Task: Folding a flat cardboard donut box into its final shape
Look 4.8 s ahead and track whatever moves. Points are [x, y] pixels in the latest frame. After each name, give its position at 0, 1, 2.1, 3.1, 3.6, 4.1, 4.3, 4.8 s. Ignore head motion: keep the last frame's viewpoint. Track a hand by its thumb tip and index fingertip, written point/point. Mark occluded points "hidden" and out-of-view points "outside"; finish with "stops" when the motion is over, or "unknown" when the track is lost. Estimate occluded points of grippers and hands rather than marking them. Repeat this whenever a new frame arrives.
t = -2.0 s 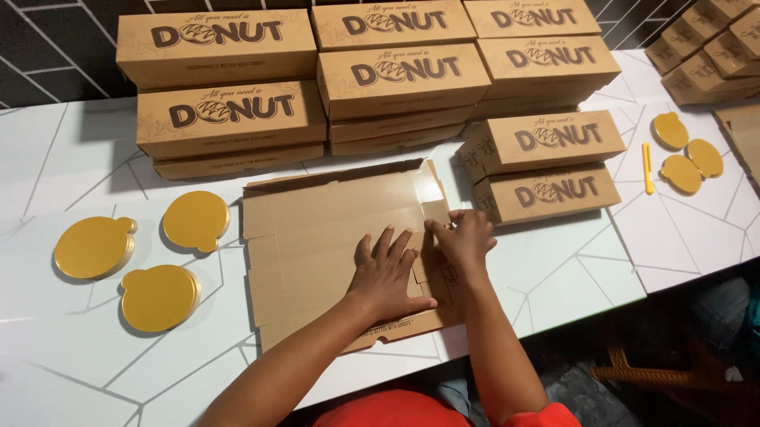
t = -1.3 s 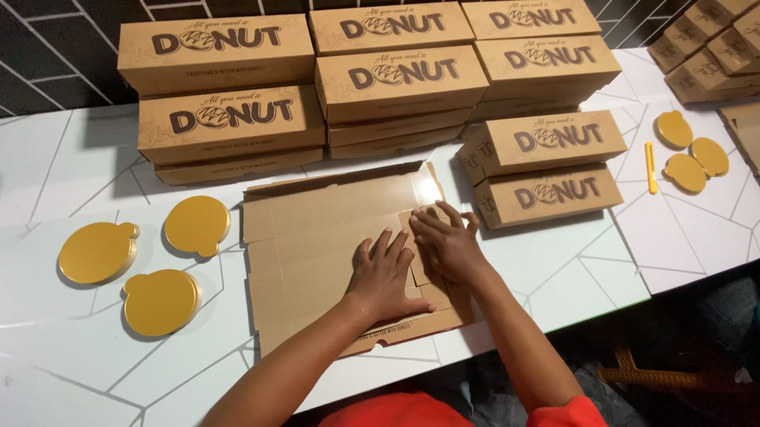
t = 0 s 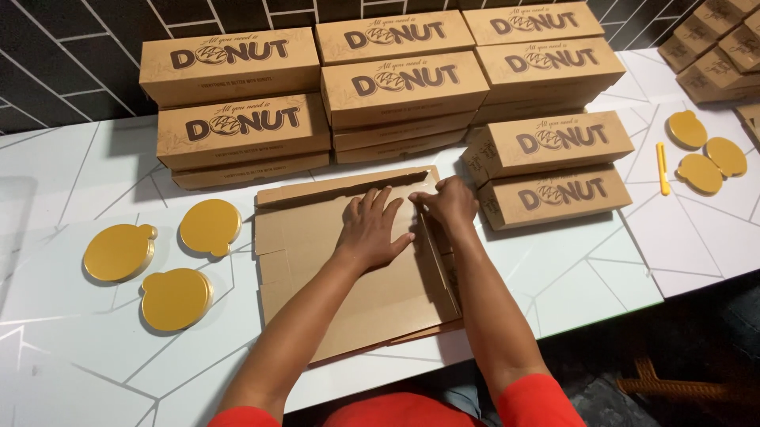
flat brown cardboard donut box blank: [356, 270] [360, 260] [356, 261] [359, 261] [361, 258] [361, 259] [363, 256] [367, 253]
left hand: [413, 239]/[399, 202] [403, 238]/[407, 174] [405, 211]/[403, 195] [407, 212]/[401, 194] [402, 213]/[400, 197] [408, 212]/[401, 198] [409, 213]/[403, 196] [317, 198]/[322, 188]
right hand: [410, 200]/[435, 192] [415, 195]/[423, 186] [424, 204]/[413, 194] [428, 181]/[431, 161] [411, 169]/[415, 165] [405, 180]/[404, 174] [408, 178]/[407, 172] [409, 175]/[412, 153]

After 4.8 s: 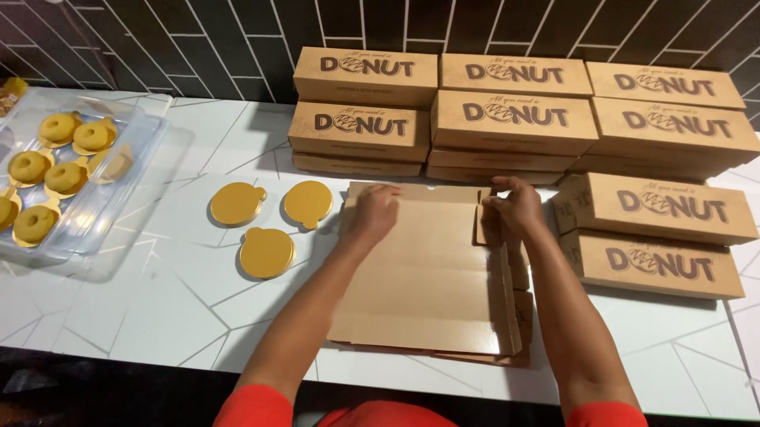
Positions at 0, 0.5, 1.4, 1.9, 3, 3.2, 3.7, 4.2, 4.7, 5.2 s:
flat brown cardboard donut box blank: [425, 263] [422, 261] [434, 274] stops
left hand: [395, 201]/[402, 193] [350, 188]/[348, 177] [371, 198]/[361, 185] [397, 209]/[388, 205] [373, 207]/[377, 193] [372, 204]/[378, 189] [356, 221]/[351, 207] [357, 225]/[347, 228] [369, 226]/[352, 229] [374, 231]/[368, 206]
right hand: [486, 202]/[493, 182] [494, 265]/[505, 220] [406, 228]/[405, 204] [401, 222]/[403, 201] [396, 222]/[393, 201] stops

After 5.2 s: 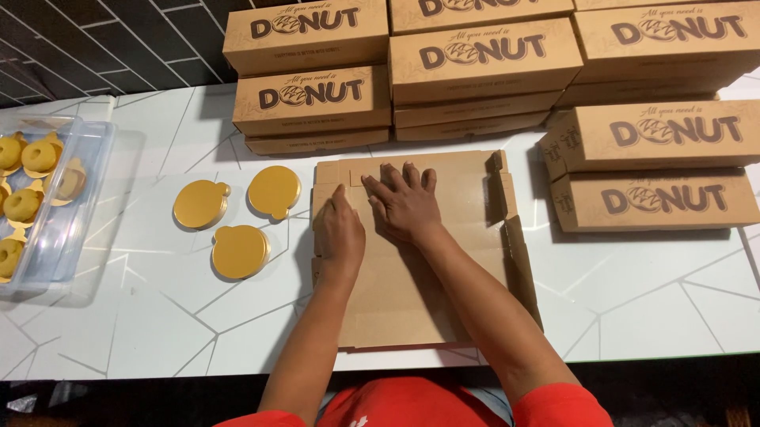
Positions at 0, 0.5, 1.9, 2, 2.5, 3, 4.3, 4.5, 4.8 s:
left hand: [351, 212]/[339, 187] [355, 220]/[365, 211] [339, 250]/[332, 233] [325, 243]/[321, 234] [325, 232]/[324, 238] [323, 233]/[329, 233] [339, 245]/[340, 229] [346, 251]/[350, 240] [355, 251]/[354, 245]
right hand: [373, 200]/[368, 181] [371, 200]/[366, 178] [360, 218]/[366, 186] [360, 225]/[365, 185] stops

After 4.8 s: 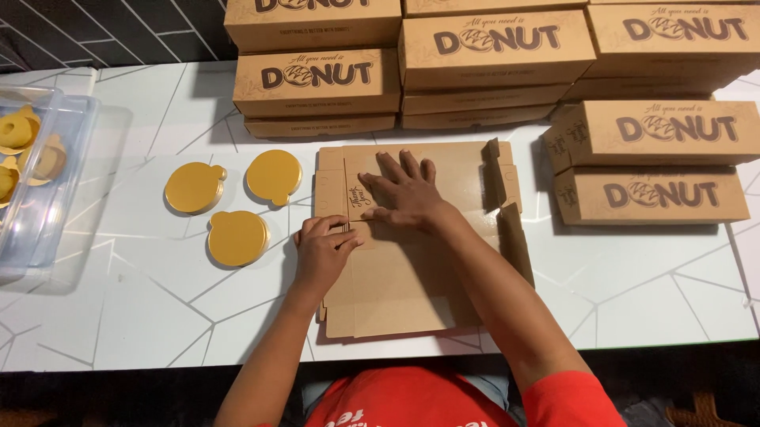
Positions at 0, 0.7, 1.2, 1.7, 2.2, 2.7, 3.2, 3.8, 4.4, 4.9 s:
left hand: [357, 240]/[357, 234] [354, 239]/[353, 236] [353, 234]/[351, 231] [346, 269]/[329, 237] [357, 287]/[324, 266] [361, 283]/[333, 249] [356, 282]/[334, 253] [350, 282]/[312, 252] [356, 282]/[362, 271] [346, 278]/[356, 264]
right hand: [364, 214]/[365, 178] [362, 223]/[364, 180] [363, 223]/[365, 181] [368, 222]/[364, 180] [366, 222]/[362, 179] [365, 222]/[361, 177] [365, 224]/[365, 179] [360, 254]/[348, 209] [388, 274]/[365, 240] [385, 272]/[366, 243]

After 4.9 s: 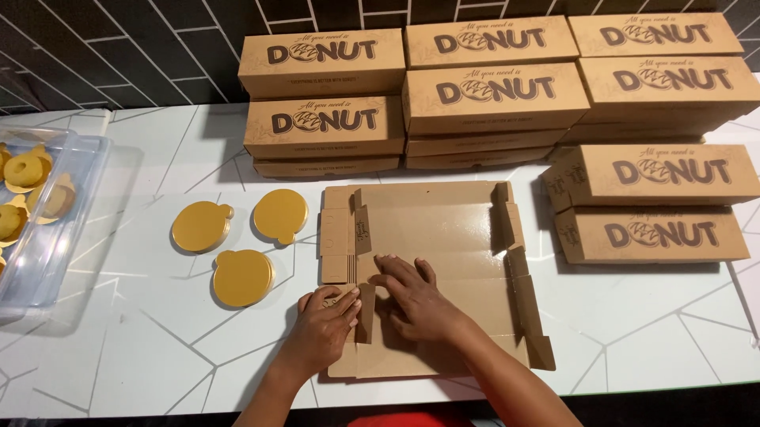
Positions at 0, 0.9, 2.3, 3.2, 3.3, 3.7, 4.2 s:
flat brown cardboard donut box blank: [438, 278] [438, 273] [437, 272] [434, 270] [432, 268] [435, 257] [435, 256]
left hand: [350, 319]/[360, 304] [359, 319]/[366, 303] [362, 332]/[361, 312] [349, 364]/[333, 359] [347, 364]/[336, 359] [344, 341]/[329, 331] [355, 340]/[339, 329]
right hand: [389, 312]/[370, 283] [395, 282]/[379, 261] [382, 301]/[383, 301] [367, 319]/[378, 288] [367, 317]/[370, 279] [369, 288]/[369, 266] [383, 312]/[362, 295]

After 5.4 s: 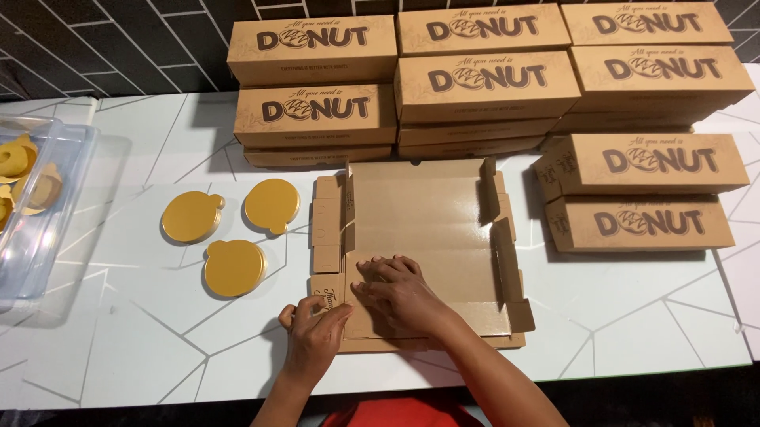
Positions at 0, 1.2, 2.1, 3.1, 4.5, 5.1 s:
left hand: [343, 312]/[351, 309] [337, 315]/[376, 309] [352, 347]/[353, 297] [350, 346]/[337, 317] [346, 340]/[340, 311] [310, 315]/[310, 277]
right hand: [372, 300]/[356, 288] [496, 291]/[492, 269] [510, 323]/[505, 286] [519, 298]/[523, 297] [510, 298]/[516, 284] [507, 336]/[519, 282]

